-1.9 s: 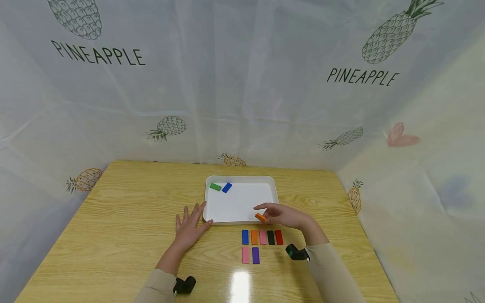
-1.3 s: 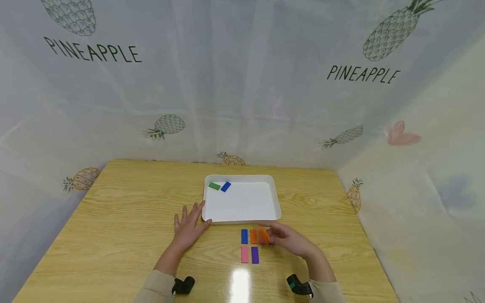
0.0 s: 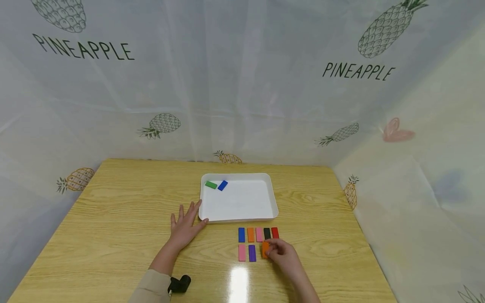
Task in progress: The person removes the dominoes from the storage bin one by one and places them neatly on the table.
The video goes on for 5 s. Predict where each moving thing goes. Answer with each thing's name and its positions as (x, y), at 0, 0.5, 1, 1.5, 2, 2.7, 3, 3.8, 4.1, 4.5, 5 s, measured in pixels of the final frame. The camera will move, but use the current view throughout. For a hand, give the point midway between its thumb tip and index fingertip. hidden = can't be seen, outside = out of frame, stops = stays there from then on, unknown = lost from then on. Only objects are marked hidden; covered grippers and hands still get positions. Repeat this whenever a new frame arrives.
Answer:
right hand: (267, 251) (263, 253) (262, 255) (262, 255) (262, 256) (264, 247) (261, 223) (227, 194) (220, 192) stops

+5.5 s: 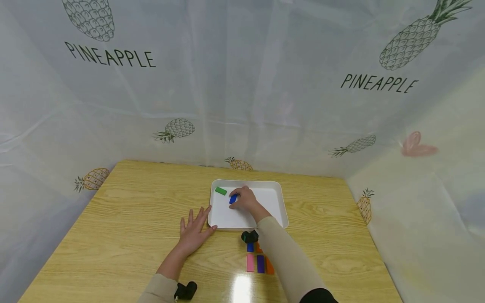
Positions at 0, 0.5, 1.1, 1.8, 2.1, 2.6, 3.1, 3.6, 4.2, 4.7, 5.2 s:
blue domino: (233, 199) (235, 203) (240, 209) (255, 219) (262, 229) (274, 244) (280, 253) (282, 259) (281, 264) (282, 265) (280, 268)
right hand: (229, 204) (231, 210) (237, 212) (252, 222) (260, 231) (272, 248) (279, 258) (281, 268) (280, 274) (280, 274) (288, 255)

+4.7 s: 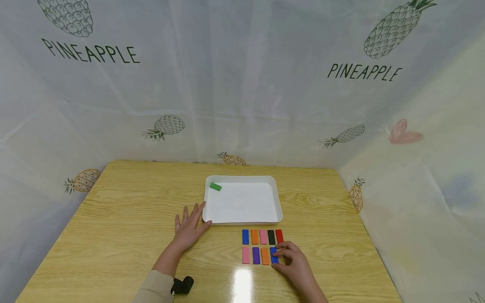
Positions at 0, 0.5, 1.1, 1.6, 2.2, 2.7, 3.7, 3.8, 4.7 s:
green domino: (215, 186) (215, 186) (215, 186) (215, 186) (215, 186) (215, 186) (214, 187) (214, 188) (217, 197)
right hand: (274, 266) (281, 246) (257, 217) (236, 204) (225, 200) (219, 198) (217, 196) (217, 196) (219, 201)

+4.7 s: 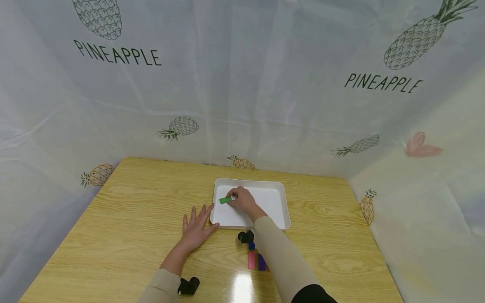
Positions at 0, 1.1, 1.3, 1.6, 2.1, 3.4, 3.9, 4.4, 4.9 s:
green domino: (226, 199) (228, 195) (231, 194) (231, 197) (238, 196) (262, 212) (281, 225) (287, 241) (294, 255)
right hand: (227, 203) (229, 199) (231, 197) (232, 200) (239, 198) (260, 212) (276, 226) (281, 244) (287, 259)

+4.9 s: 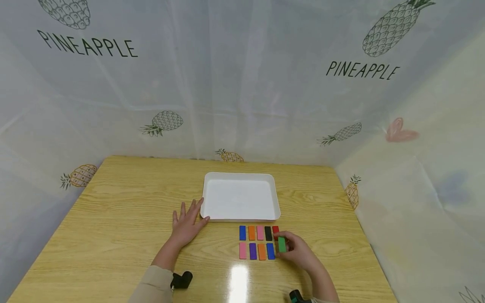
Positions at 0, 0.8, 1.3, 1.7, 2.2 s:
right hand: (276, 248) (279, 257) stops

